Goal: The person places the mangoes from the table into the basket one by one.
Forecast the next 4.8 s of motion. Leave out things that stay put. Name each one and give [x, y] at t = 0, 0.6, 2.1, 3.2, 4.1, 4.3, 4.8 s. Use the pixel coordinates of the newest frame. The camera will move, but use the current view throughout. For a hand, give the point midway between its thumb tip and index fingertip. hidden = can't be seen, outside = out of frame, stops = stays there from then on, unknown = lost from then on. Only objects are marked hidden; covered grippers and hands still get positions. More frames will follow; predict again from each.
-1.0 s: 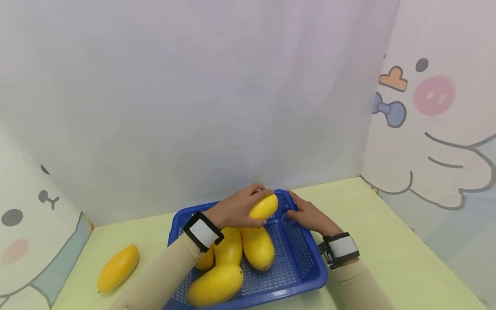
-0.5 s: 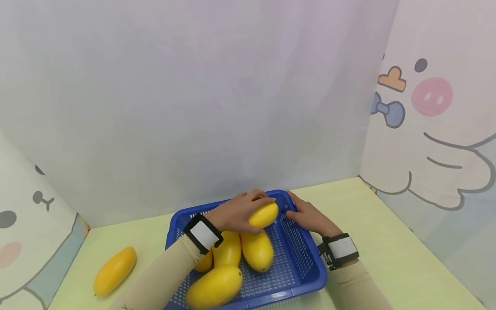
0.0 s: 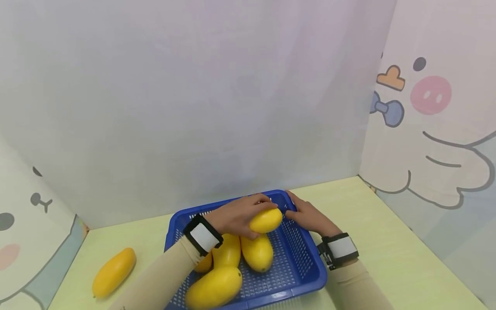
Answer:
yellow mango: [265, 221] [268, 227] [274, 237] [276, 240] stops
left hand: [272, 221] [272, 226] [277, 235] [280, 237] [278, 234] stops

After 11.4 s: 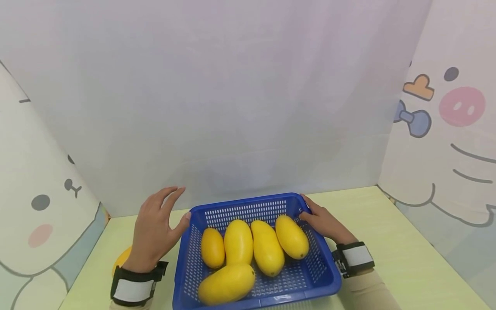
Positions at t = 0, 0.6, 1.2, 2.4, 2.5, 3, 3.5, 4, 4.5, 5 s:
orange-yellow mango: [122, 261] [122, 261] [122, 261] [122, 261] [122, 261] [122, 261] [144, 252] [146, 248] [146, 243] [146, 233]
left hand: [190, 201] [176, 205] [162, 210] [152, 227] [154, 228] [157, 232] [156, 239] [152, 247] [153, 238] [155, 229]

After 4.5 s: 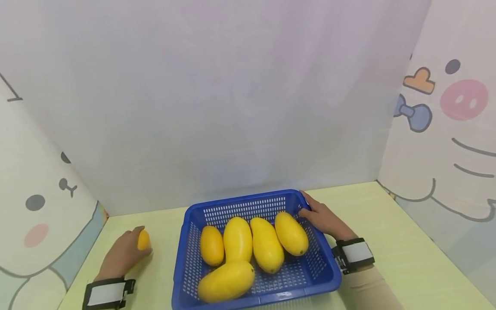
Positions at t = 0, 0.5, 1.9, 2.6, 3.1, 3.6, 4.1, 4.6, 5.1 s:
orange-yellow mango: [142, 244] [143, 235] [155, 222] [163, 223] [165, 222] [168, 220] [172, 214] [185, 209] [197, 204]
left hand: [151, 237] [153, 228] [168, 213] [176, 214] [178, 213] [181, 211] [185, 205] [198, 200] [211, 196]

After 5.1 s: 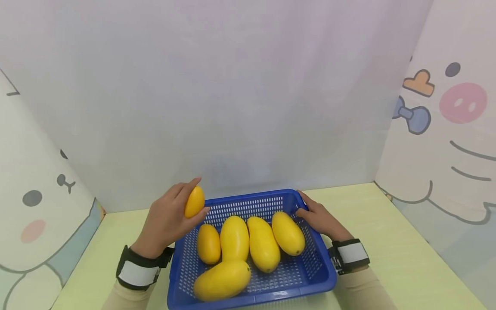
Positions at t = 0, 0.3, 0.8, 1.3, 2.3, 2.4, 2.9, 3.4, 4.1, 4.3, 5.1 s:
orange-yellow mango: [194, 203] [202, 203] [217, 202] [231, 201] [270, 212] [275, 215] [293, 241] [296, 253] [296, 268] [295, 270] [285, 274]
left hand: [208, 196] [215, 196] [230, 195] [245, 194] [286, 207] [290, 211] [308, 236] [310, 251] [308, 272] stops

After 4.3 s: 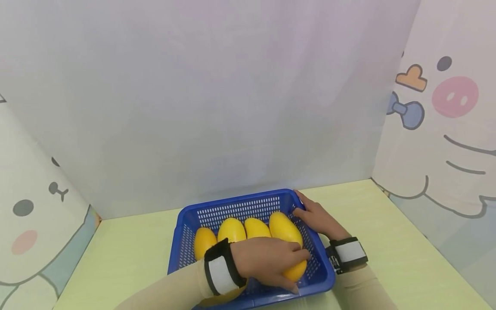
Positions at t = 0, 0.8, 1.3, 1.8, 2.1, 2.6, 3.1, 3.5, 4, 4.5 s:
orange-yellow mango: [293, 270] [283, 276] [282, 276] stops

